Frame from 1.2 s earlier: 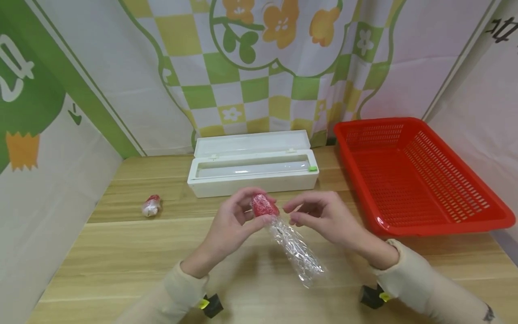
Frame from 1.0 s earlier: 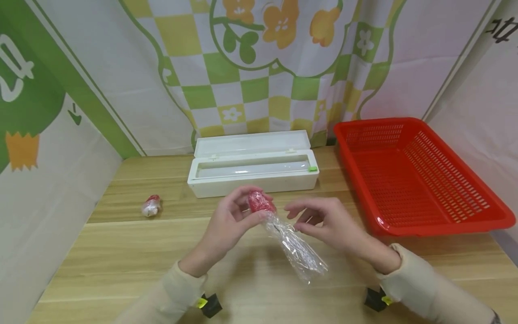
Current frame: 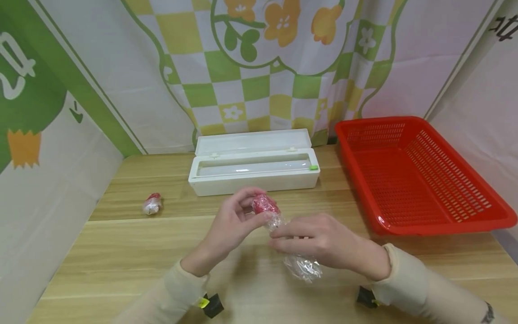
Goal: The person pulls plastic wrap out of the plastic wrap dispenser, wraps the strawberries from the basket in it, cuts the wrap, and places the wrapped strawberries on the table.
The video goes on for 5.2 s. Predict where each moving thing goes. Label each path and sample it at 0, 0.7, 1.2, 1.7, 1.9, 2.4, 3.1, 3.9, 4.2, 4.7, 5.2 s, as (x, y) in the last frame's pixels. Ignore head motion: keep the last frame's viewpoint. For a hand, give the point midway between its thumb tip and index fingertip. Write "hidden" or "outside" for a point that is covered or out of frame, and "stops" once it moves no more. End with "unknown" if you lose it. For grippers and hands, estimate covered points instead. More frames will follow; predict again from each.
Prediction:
red strawberry in plastic wrap: (265, 208) (267, 217) (271, 224) (272, 227) (273, 230) (274, 230) (277, 223) (278, 217) (277, 218) (282, 221) (280, 216)
left hand: (263, 204) (268, 215) (273, 224) (273, 228) (272, 230) (272, 229) (268, 218) (274, 217) (274, 217) (277, 219) (279, 215)
right hand: (268, 244) (271, 244) (274, 244) (279, 232) (279, 226) (281, 217) (277, 211) (275, 208) (275, 212) (281, 217) (277, 213)

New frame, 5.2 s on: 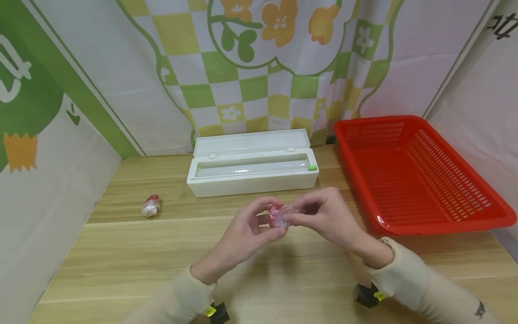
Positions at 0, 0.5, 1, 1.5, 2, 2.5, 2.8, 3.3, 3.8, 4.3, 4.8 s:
left hand: (278, 216) (277, 212) (274, 211) (274, 212) (269, 207) (274, 214) (273, 212) (276, 213) (275, 211) (268, 212) (269, 214)

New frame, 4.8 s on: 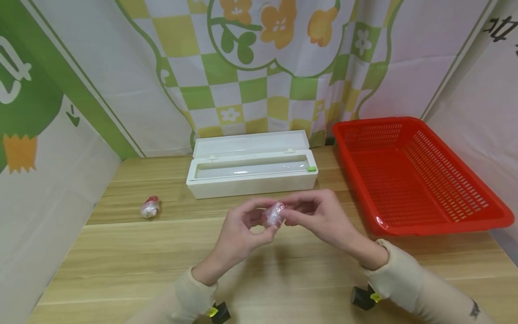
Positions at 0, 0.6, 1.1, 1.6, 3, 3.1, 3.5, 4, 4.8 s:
red strawberry in plastic wrap: (274, 214) (274, 212) (276, 216) (273, 218) (275, 222) (274, 223) (271, 221) (249, 213) (184, 187)
left hand: (269, 215) (264, 213) (268, 216) (268, 211) (268, 218) (267, 218) (263, 217) (239, 209) (175, 186)
right hand: (272, 209) (274, 209) (270, 213) (271, 215) (271, 213) (270, 214) (267, 215) (272, 209) (286, 183)

